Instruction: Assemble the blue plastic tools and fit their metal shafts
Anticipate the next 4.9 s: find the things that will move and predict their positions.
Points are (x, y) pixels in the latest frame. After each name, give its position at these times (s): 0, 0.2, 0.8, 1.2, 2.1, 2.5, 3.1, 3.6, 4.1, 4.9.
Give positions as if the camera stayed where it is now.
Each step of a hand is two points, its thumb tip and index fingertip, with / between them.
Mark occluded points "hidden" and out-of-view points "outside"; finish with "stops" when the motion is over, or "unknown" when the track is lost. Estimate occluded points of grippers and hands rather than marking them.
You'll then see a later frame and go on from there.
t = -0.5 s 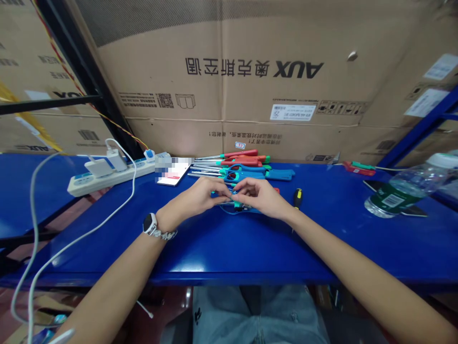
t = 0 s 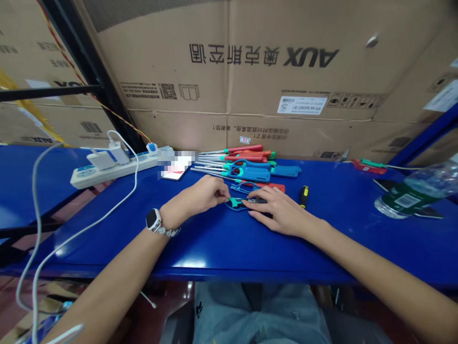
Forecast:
left hand: (225, 199)/(229, 203) (228, 199)/(231, 203) (233, 200)/(233, 204) (233, 205)/(233, 207) (236, 204)/(234, 208) (234, 205)/(233, 209) (233, 204)/(232, 207) (233, 196)/(234, 196) stops
right hand: (250, 213)/(240, 205) (251, 214)/(240, 205) (240, 206)/(240, 199) (241, 204)/(239, 199) (239, 199)/(239, 199) (240, 199)/(238, 197) (239, 197)/(238, 199) (241, 196)/(235, 196) stops

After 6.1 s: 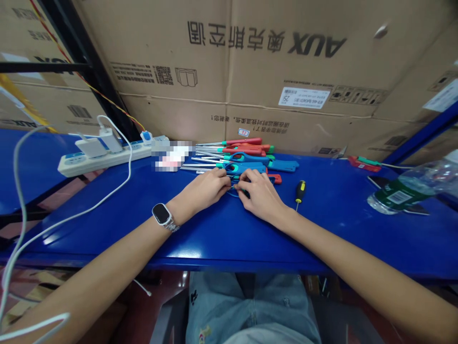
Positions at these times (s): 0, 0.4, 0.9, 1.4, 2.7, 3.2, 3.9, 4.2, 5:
blue plastic handle cover: hidden hidden hidden hidden (234, 182) (243, 181) (247, 180) (250, 189) (245, 190)
left hand: (229, 186)/(228, 191) (240, 200)/(236, 188) (238, 200)/(239, 188) (237, 200)/(234, 189) (219, 194)/(223, 192) (239, 181)/(234, 181) (244, 182)/(238, 183) (244, 204)/(245, 182) (217, 197)/(218, 189)
right hand: (238, 189)/(235, 194) (245, 190)/(242, 188) (244, 194)/(241, 194) (243, 195)/(243, 197) (245, 195)/(241, 196) (251, 184)/(251, 182) (251, 186)/(255, 179) (252, 196)/(250, 185) (248, 197)/(244, 185)

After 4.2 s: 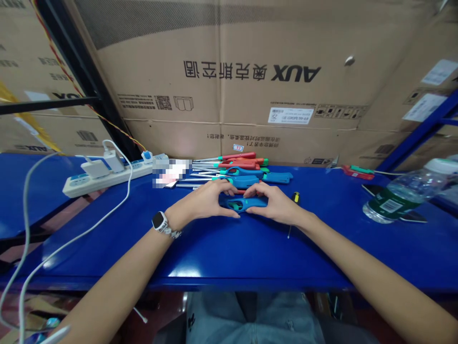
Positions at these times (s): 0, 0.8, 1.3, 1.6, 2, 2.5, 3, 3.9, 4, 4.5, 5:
left hand: (240, 218)/(240, 196) (214, 212)/(214, 204) (213, 208)/(216, 207) (223, 214)/(223, 204) (239, 216)/(235, 206) (237, 216)/(234, 203) (237, 215)/(234, 203) (239, 216)/(234, 206) (238, 216)/(234, 206) (239, 210)/(237, 204) (241, 207)/(238, 204)
right hand: (248, 210)/(245, 199) (243, 211)/(240, 199) (240, 216)/(233, 205) (241, 216)/(233, 206) (241, 212)/(234, 203) (240, 212)/(237, 204) (240, 212)/(238, 205) (243, 212)/(247, 206) (243, 214)/(247, 206) (242, 212)/(249, 204) (240, 211)/(242, 210)

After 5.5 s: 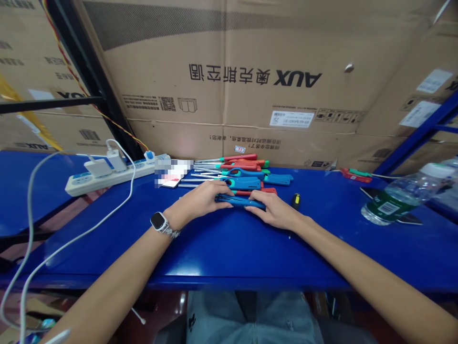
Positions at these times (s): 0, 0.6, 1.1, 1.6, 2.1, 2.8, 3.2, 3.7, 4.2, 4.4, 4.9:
blue lighter body with metal shaft: (236, 202) (235, 204) (235, 199) (235, 209) (234, 210) (233, 211) (228, 209) (230, 208) (231, 208) (230, 208) (237, 212)
blue plastic handle cover: (245, 202) (244, 204) (243, 201) (243, 207) (241, 208) (235, 198) (226, 197) stops
left hand: (232, 207)/(234, 200) (228, 207)/(229, 201) (231, 202)/(233, 197) (232, 210)/(231, 205) (235, 219)/(232, 206) (217, 207)/(220, 202) (215, 208)/(221, 208) (215, 207)/(220, 214) (214, 207)/(214, 217) (215, 207)/(217, 215) (208, 195)/(220, 194)
right hand: (245, 208)/(250, 208) (245, 211)/(251, 211) (241, 205)/(240, 205) (240, 210)/(236, 209) (234, 219)/(235, 208) (238, 204)/(236, 194) (225, 214)/(226, 208) (227, 213)/(226, 210) (226, 213)/(225, 211) (226, 213)/(224, 209) (243, 202)/(240, 199)

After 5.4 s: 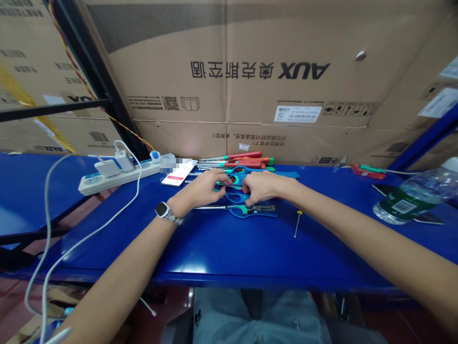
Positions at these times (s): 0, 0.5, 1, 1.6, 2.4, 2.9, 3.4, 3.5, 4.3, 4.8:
blue plastic handle cover: (238, 197) (245, 197) (247, 197) (261, 202) (253, 210) (256, 210) (256, 209) (256, 209) stops
left hand: (223, 188)/(232, 187) (237, 203)/(237, 194) (233, 193)/(235, 192) (247, 200)/(246, 198) (228, 203)/(238, 200) (251, 222)/(245, 208) (249, 218)/(243, 209) (249, 218)/(244, 209) (251, 215)/(248, 205) (250, 213)/(250, 206)
right hand: (248, 205)/(247, 198) (249, 204)/(249, 197) (251, 202)/(251, 197) (257, 211)/(255, 201) (249, 218)/(247, 207) (254, 217)/(252, 208) (253, 215)/(250, 205) (253, 216)/(250, 204) (254, 214)/(257, 207) (253, 213)/(258, 213)

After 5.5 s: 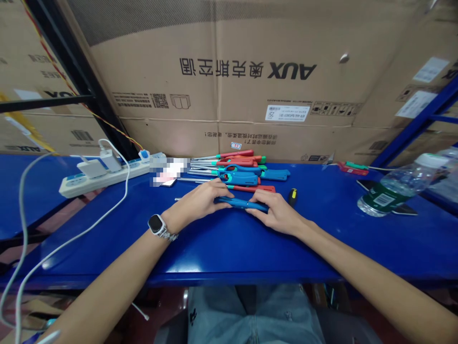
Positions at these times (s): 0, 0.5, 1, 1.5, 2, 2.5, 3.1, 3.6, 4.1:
blue lighter body with metal shaft: (237, 203) (236, 202) (235, 196) (238, 183) (229, 185) (241, 189) (240, 191) (238, 190) (206, 183)
blue plastic handle cover: (246, 204) (245, 204) (244, 200) (245, 191) (232, 214) (233, 193) (231, 195) (232, 194) (200, 187)
left hand: (232, 206)/(235, 201) (232, 203)/(233, 200) (231, 196)/(231, 185) (238, 175)/(236, 190) (239, 163)/(239, 176) (242, 194)/(244, 193) (244, 196)/(244, 200) (241, 195)/(241, 195) (213, 188)/(209, 190)
right hand: (247, 209)/(251, 210) (245, 212)/(247, 213) (245, 206)/(245, 209) (245, 200)/(246, 204) (228, 203)/(236, 220) (249, 179)/(249, 182) (252, 180)/(253, 184) (250, 179)/(251, 183) (228, 192)/(224, 191)

